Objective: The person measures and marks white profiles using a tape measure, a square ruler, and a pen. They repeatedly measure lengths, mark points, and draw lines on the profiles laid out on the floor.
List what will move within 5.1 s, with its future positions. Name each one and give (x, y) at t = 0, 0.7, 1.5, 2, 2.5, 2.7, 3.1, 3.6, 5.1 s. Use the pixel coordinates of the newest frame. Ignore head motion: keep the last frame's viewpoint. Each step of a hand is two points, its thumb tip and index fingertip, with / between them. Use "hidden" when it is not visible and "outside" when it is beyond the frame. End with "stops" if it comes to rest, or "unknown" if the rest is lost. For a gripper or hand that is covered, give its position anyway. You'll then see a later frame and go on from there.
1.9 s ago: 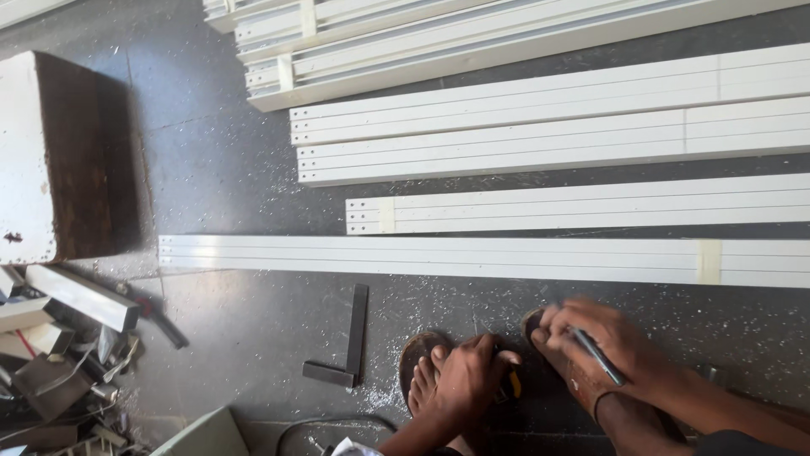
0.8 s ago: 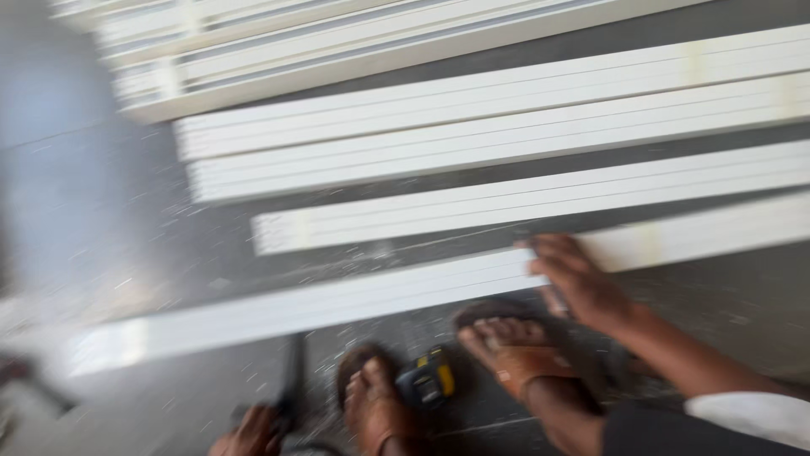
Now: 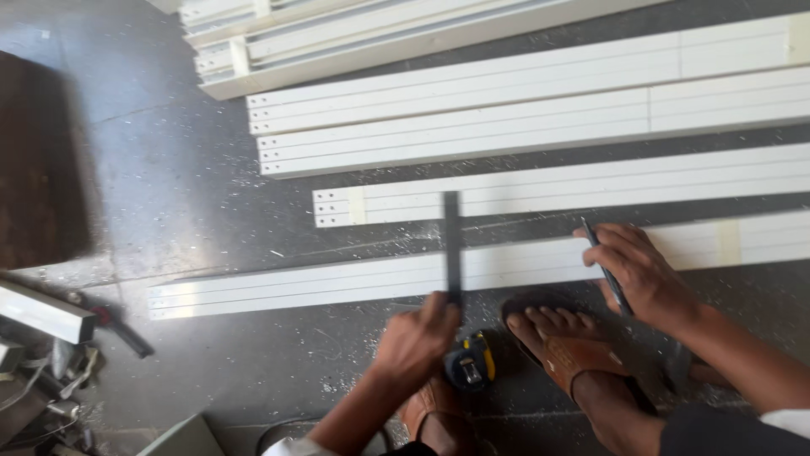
black pen: (606, 267) (603, 266) (605, 266) (605, 265) (538, 288) (529, 286) (528, 290) (546, 320) (509, 355)
black square ruler: (453, 256) (488, 240) (487, 233) (487, 232) (487, 229) (485, 230) (484, 228) (440, 237) (247, 384)
taped bundle of white profiles: (487, 266) (507, 266) (507, 264) (509, 263) (475, 264) stops
left hand: (442, 323)/(446, 314) (481, 306)/(486, 287) (482, 309)/(485, 292) (482, 309)/(486, 293) (483, 307)/(483, 293) (483, 307)/(479, 297) (482, 304)/(478, 297) (433, 316)/(451, 294) (468, 377)/(476, 354)
right hand: (596, 275)/(590, 261) (596, 277)/(588, 261) (596, 276)/(588, 260) (595, 276)/(587, 258) (524, 292)/(523, 277) (517, 293)/(514, 274) (520, 300)/(513, 281) (540, 332)/(526, 313) (502, 371)/(505, 360)

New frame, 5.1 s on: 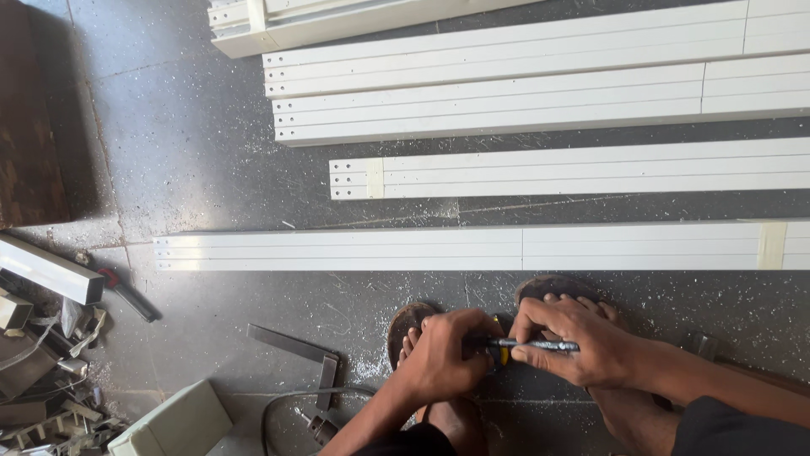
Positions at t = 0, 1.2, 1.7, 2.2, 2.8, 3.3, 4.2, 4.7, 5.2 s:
black pen: (532, 343) (487, 294) stops
yellow and black tape measure: (494, 351) (494, 351) (494, 351) (494, 351) (494, 351) (494, 351) (506, 347) (508, 324) (545, 363)
taped bundle of white profiles: (494, 248) (496, 245) (294, 141) (526, 140) stops
taped bundle of white profiles: (573, 170) (594, 161) (496, 188) (537, 259) (554, 237) (544, 232) (496, 219) (477, 238) (477, 238)
left hand: (485, 363)/(494, 340) (359, 270)/(317, 219) (481, 180)/(465, 150) (336, 284)/(336, 277) (316, 242)/(284, 237) (399, 297)/(378, 282) (511, 375)/(497, 305) (516, 359)/(484, 287) (512, 370)/(499, 353)
right hand: (520, 359)/(524, 347) (652, 200)/(678, 121) (757, 206)/(764, 50) (593, 296)/(566, 213) (611, 272)/(589, 193) (690, 258)/(700, 208) (612, 250)/(613, 190) (532, 359)/(505, 286) (554, 392)/(523, 325)

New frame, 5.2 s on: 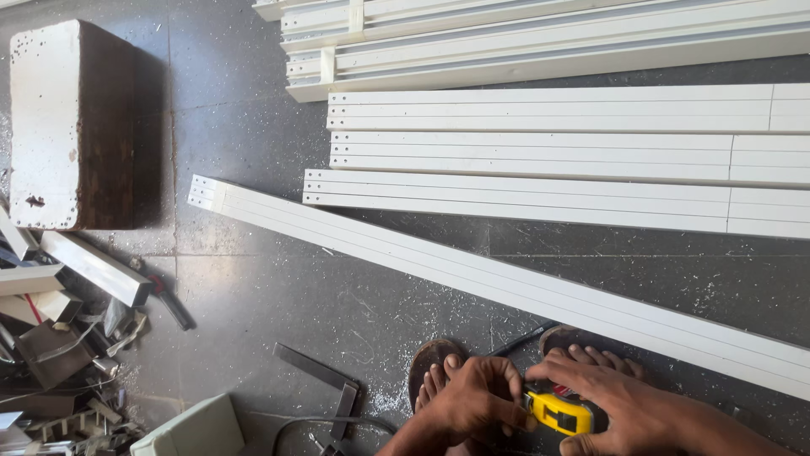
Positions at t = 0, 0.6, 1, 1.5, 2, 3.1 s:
yellow and black tape measure: (561, 412) (767, 416) (763, 403) (518, 311) (506, 303) outside
left hand: (527, 417)/(515, 399) (274, 357)/(267, 329) (341, 309)/(354, 310) (339, 269)/(341, 268) (347, 273)/(349, 273) (367, 250)/(366, 252)
right hand: (567, 444)/(540, 375) (716, 386)/(719, 373) (683, 359)/(685, 342) (561, 362)/(543, 334) (569, 368)/(552, 337) outside

